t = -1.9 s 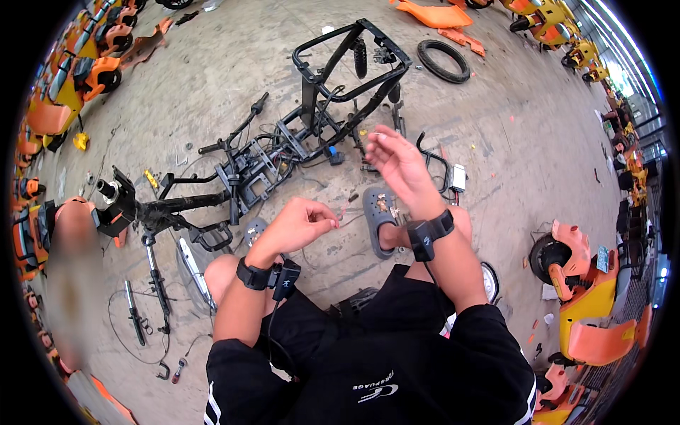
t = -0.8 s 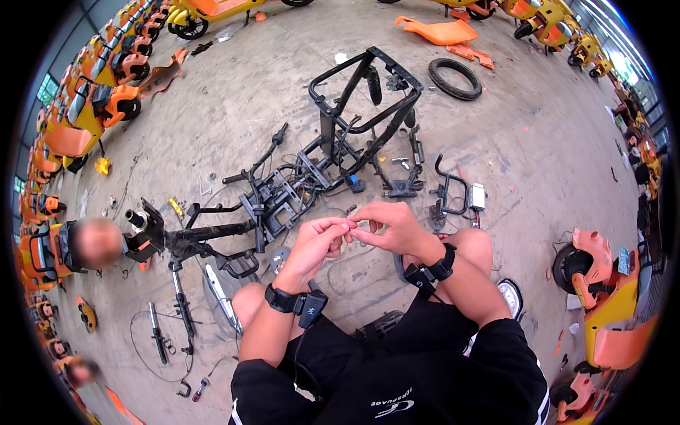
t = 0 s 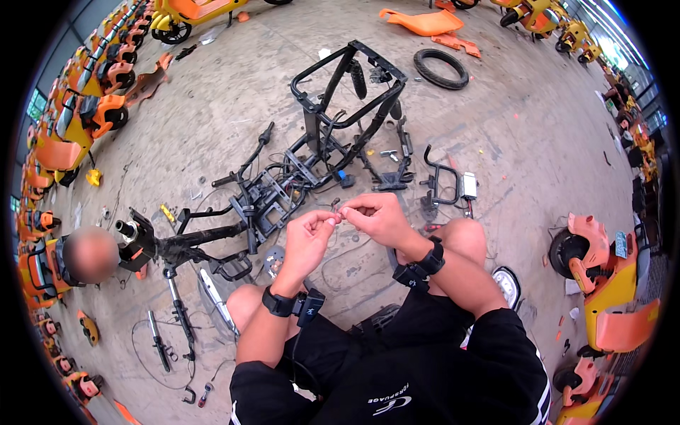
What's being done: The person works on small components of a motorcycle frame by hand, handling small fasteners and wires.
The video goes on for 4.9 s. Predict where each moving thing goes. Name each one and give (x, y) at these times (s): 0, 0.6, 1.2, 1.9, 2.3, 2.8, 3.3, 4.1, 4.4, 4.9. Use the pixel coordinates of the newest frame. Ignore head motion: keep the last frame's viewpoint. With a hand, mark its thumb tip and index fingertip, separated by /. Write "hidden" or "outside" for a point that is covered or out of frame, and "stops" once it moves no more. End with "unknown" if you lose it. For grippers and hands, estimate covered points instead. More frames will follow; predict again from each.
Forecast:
small metal fastener: (340, 216) (319, 222) (327, 216) (330, 219) (328, 220) (328, 217) (314, 218) (342, 206) (333, 211) (324, 212)
left hand: (335, 219)/(340, 217) (314, 223)/(319, 223) (324, 220)/(329, 216) (327, 224)/(333, 219) (326, 222)/(328, 223) (324, 219)/(327, 221) (308, 215)/(310, 219) (333, 219)/(340, 209) (330, 217)/(335, 210) (321, 213)/(321, 215)
right hand: (346, 211)/(343, 210) (359, 193)/(362, 170) (333, 222)/(336, 216) (337, 223)/(342, 220) (338, 227)/(343, 223) (338, 216)/(347, 213) (353, 196)/(353, 191) (348, 206)/(345, 195) (339, 214)/(336, 206) (334, 220)/(332, 215)

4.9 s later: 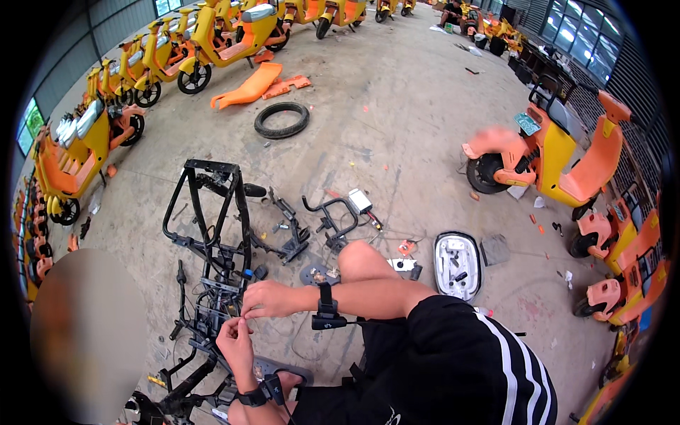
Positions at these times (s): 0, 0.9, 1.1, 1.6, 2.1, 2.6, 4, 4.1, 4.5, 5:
left hand: (241, 319)/(244, 320) (239, 320)/(240, 318) (244, 310)/(247, 305) (248, 310)/(246, 304) (251, 310)/(247, 306) (238, 318)/(237, 315) (230, 318)/(229, 313) (234, 317)/(233, 312) (240, 313)/(240, 310) (239, 316)/(241, 312)
right hand: (251, 319)/(248, 315) (244, 318)/(242, 312) (247, 306)/(244, 301) (251, 307)/(248, 302) (252, 306)/(250, 301) (244, 315)/(244, 310) (240, 307)/(240, 304) (238, 311)/(234, 307) (241, 303)/(241, 300) (239, 292)/(241, 293)

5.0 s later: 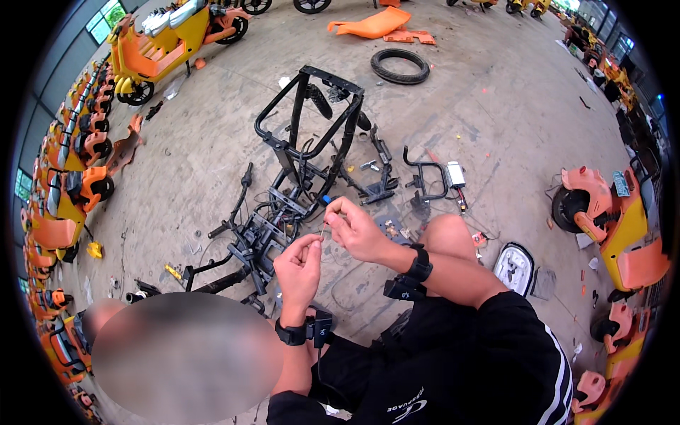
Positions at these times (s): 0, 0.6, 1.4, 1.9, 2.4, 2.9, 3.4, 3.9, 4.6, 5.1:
small metal fastener: (322, 234) (322, 234) (321, 241) (337, 239) (330, 231) (336, 229) (331, 229) (321, 234) (303, 240) (307, 244)
left hand: (316, 242)/(319, 238) (318, 239)/(322, 239) (319, 244)/(319, 245) (333, 245)/(333, 237) (330, 237)/(330, 231) (331, 238)/(332, 232) (327, 238)/(329, 231) (321, 240)/(320, 235) (300, 245)/(302, 253) (309, 245)/(310, 253)
right hand: (328, 217)/(329, 219) (326, 230)/(326, 229) (329, 244)/(327, 239) (340, 239)/(342, 233) (335, 226)/(337, 223) (342, 220)/(341, 219) (337, 227)/(331, 222) (330, 235)/(328, 229) (311, 240)/(311, 237) (313, 245)/(313, 242)

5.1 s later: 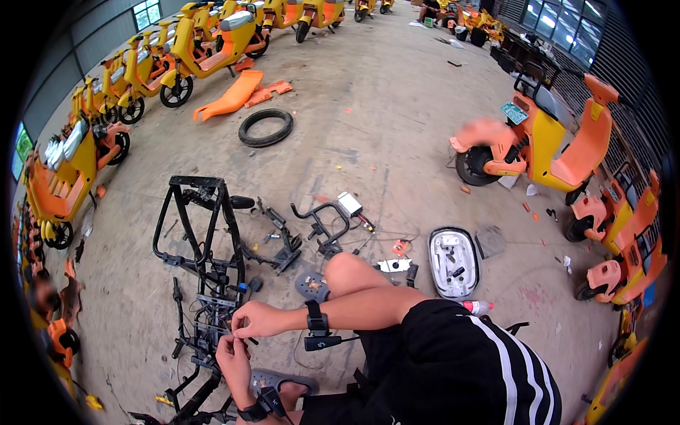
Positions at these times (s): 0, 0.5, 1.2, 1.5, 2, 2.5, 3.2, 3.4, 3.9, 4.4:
small metal fastener: (234, 336) (233, 333) (220, 339) (227, 339) (236, 334) (238, 337) (237, 335) (238, 334) (243, 342) (239, 337)
left hand: (237, 336)/(242, 341) (234, 337)/(239, 339) (219, 338)/(223, 341) (228, 338)/(231, 342) (237, 334)/(238, 336) (240, 337)/(239, 339) (239, 337)/(242, 337) (240, 336)/(242, 334) (239, 344)/(243, 335) (238, 338)/(240, 332)
right hand: (237, 335)/(238, 332) (232, 327)/(232, 331) (247, 277)/(239, 262) (272, 380)/(258, 374) outside outside outside outside (252, 342)/(241, 335) (249, 339)/(245, 333)

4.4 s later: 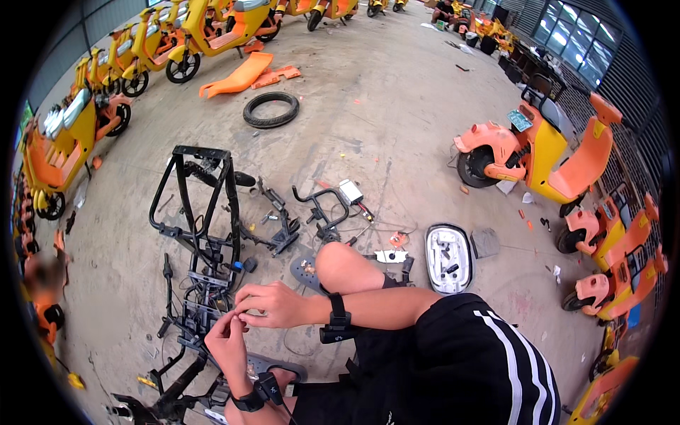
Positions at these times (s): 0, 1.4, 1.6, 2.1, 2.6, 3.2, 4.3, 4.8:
small metal fastener: (237, 314) (237, 315) (246, 305) (243, 307) (247, 309) (247, 310) (248, 309) (254, 312)
left hand: (234, 316)/(236, 310) (236, 316)/(237, 313) (246, 309)/(246, 305) (243, 311)/(244, 304) (249, 314)/(248, 308) (248, 315)/(247, 309) (249, 315)/(249, 310) (254, 319)/(252, 314)
right hand: (248, 316)/(244, 310) (243, 316)/(241, 309) (250, 306)/(247, 296) (248, 307)/(239, 297) (251, 305)/(237, 291) (251, 308)/(239, 295) (253, 307)/(241, 295) (260, 312)/(248, 304)

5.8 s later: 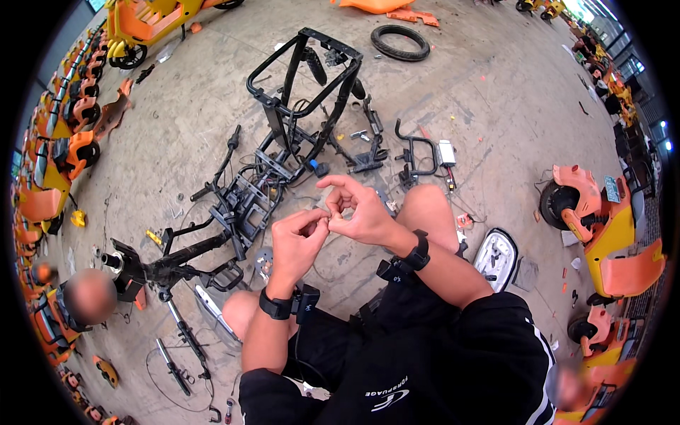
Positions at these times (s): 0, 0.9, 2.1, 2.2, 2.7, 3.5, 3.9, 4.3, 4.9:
small metal fastener: (328, 218) (316, 209) (312, 208) (312, 206) (317, 210) stops
left hand: (324, 221)/(326, 216) (312, 212)/(313, 206) (309, 211)/(310, 208) (311, 210)/(311, 207) (315, 215)/(315, 211) (316, 216)/(317, 212) (315, 214)/(316, 211) (318, 218)/(319, 215) (319, 218)/(319, 211)
right hand: (331, 221)/(320, 186) (325, 212)/(320, 200) (322, 211)/(320, 201) (321, 210)/(318, 200) (324, 210)/(318, 197) (328, 210)/(321, 193) (328, 212)/(323, 191) stops

